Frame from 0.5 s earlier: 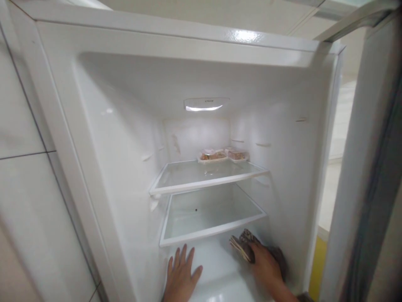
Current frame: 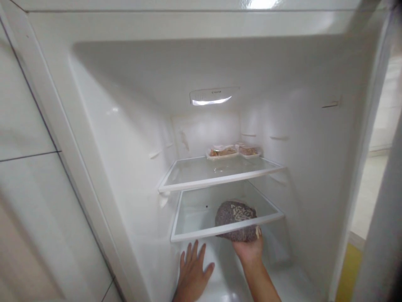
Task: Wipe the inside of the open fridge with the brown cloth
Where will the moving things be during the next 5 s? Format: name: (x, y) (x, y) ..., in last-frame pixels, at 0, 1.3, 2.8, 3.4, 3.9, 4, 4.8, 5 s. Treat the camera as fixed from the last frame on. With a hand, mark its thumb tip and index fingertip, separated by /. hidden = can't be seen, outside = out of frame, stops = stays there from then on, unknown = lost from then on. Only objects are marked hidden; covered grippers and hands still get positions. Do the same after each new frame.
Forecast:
brown patterned cloth: (237, 221) (204, 231) hidden hidden (221, 209) (200, 216) (259, 251) (293, 257)
left hand: (211, 264)/(203, 246) (200, 265)/(200, 251) (195, 246)/(197, 235) (194, 246)/(197, 235) (196, 247)/(197, 234) (196, 248)/(196, 233) (196, 255)/(196, 232) (195, 258)/(197, 232)
right hand: (250, 221)/(245, 213) (217, 227)/(210, 219) unknown

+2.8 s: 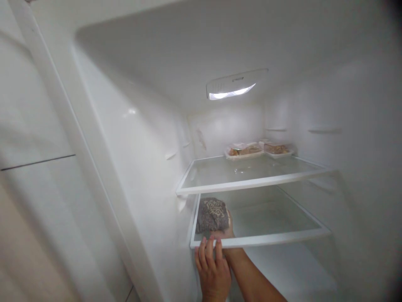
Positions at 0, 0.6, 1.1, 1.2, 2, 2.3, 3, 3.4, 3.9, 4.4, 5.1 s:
brown patterned cloth: hidden hidden (245, 214) (221, 220) (298, 272) (356, 295) (282, 215) (238, 216) (239, 209) (227, 206) (212, 201)
left hand: (217, 253)/(219, 241) (216, 252)/(219, 241) (218, 254)/(219, 240) (218, 256)/(218, 240) (218, 264)/(218, 238) (217, 267)/(219, 239) (220, 268)/(219, 239) (223, 269)/(219, 241) (213, 272)/(219, 241) (215, 279)/(220, 242) (213, 285)/(223, 243)

